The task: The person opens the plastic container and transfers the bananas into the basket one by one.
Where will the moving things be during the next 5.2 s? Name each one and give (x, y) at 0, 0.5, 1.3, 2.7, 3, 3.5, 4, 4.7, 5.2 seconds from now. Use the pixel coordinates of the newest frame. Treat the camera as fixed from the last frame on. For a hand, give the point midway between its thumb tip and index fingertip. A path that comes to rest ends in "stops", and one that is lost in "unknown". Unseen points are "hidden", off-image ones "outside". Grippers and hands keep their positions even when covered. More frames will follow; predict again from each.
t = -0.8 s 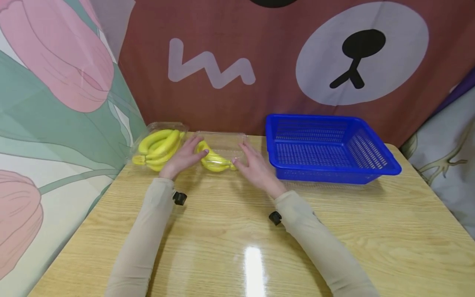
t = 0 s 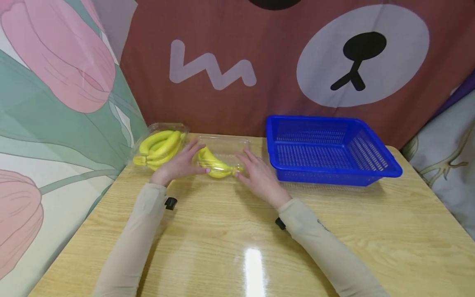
clear plastic clamshell container: (221, 158) (222, 158) (224, 155) (225, 154) (226, 148) (229, 144) stops
bunch of yellow bananas: (216, 167) (216, 166) (217, 164) (219, 162) (219, 162) (219, 162) (216, 161) (217, 162) (218, 157)
left hand: (209, 157) (208, 159) (198, 150) (198, 152) (199, 153) (201, 154) stops
right hand: (237, 164) (238, 161) (249, 145) (255, 141) (249, 140) (238, 148) (221, 155) (220, 158) (222, 154)

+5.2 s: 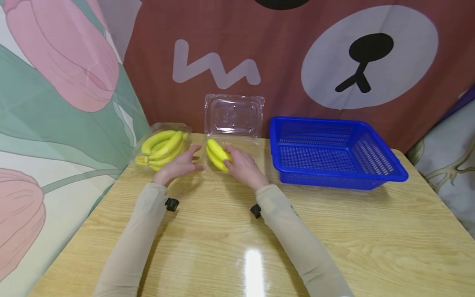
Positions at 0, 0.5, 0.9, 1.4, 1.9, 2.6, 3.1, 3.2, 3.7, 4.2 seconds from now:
bunch of yellow bananas: (220, 158) (224, 145) (246, 136) (301, 134) (326, 145) (326, 148) (319, 166) stops
left hand: (205, 156) (205, 156) (205, 157) (205, 157) (205, 156) (205, 155) (205, 156) (205, 156) (206, 156) (201, 146)
right hand: (225, 155) (228, 143) (253, 133) (307, 132) (333, 143) (333, 146) (333, 145) (333, 145) (329, 144) (311, 142)

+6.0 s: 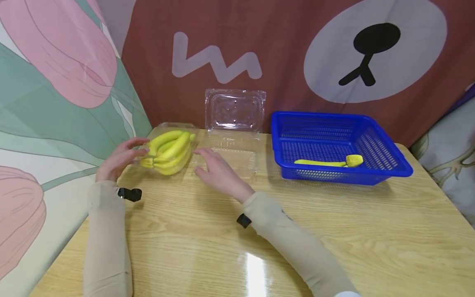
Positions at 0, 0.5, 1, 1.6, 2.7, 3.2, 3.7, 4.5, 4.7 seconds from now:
clear plastic clamshell container: (168, 150) (168, 151) (167, 151) (171, 136) (230, 138) (258, 143) (278, 153) (301, 199) (305, 213)
bunch of yellow bananas: (177, 155) (177, 155) (175, 155) (180, 141) (245, 144) (277, 149) (300, 161) (330, 210) (334, 225)
bunch of yellow bananas: (162, 141) (162, 141) (161, 142) (162, 127) (218, 127) (244, 130) (261, 142) (280, 186) (285, 200)
left hand: (149, 145) (150, 145) (149, 146) (150, 132) (207, 130) (232, 135) (248, 146) (266, 178) (272, 193)
right hand: (196, 159) (183, 160) (183, 160) (197, 140) (259, 126) (291, 131) (312, 142) (337, 182) (339, 196)

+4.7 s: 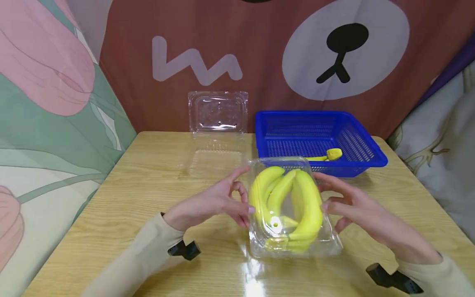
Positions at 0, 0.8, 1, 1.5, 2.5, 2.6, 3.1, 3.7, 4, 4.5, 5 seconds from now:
clear plastic clamshell container: (288, 207) (293, 213) (294, 213) (293, 214) (292, 213) (292, 213) (292, 213) (295, 216) (299, 215) (312, 216) (323, 217)
bunch of yellow bananas: (309, 213) (311, 217) (312, 217) (312, 216) (318, 219) stops
bunch of yellow bananas: (268, 196) (276, 203) (277, 204) (277, 203) (279, 206) stops
left hand: (255, 189) (266, 198) (267, 198) (265, 198) (264, 203) (264, 204) (264, 202) (268, 208) stops
right hand: (320, 188) (320, 200) (322, 201) (324, 200) (281, 230) (282, 230) (284, 227) (305, 225) (322, 223) (368, 202) (413, 197)

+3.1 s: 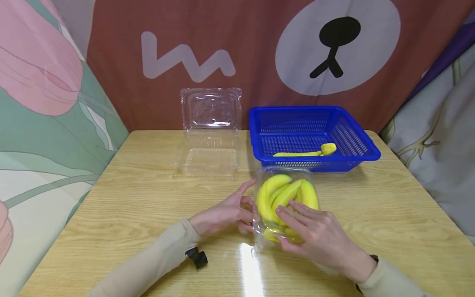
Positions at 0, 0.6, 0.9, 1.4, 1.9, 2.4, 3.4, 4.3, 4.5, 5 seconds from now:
clear plastic clamshell container: (287, 210) (291, 212) (294, 211) (307, 212) (318, 212) stops
right hand: (279, 224) (301, 221) (317, 219) (362, 197) (406, 190) (390, 211) (357, 191) (307, 192) (310, 191) (315, 186)

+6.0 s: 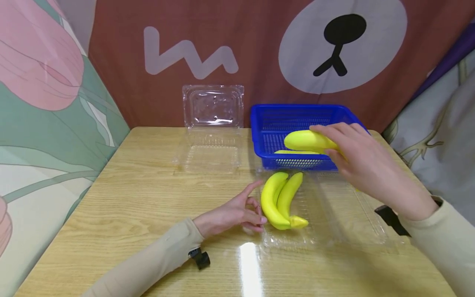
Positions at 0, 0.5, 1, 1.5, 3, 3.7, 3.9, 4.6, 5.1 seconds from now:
bunch of yellow bananas: (315, 142) (308, 127) (303, 131) (296, 139) (301, 142) stops
bunch of yellow bananas: (278, 200) (278, 200) (278, 200) (278, 200) (276, 197) (283, 198) (287, 196) (295, 199) (297, 180)
right hand: (322, 142) (313, 125) (307, 128) (301, 137) (270, 209) (277, 219) (281, 221) (302, 200) (319, 177)

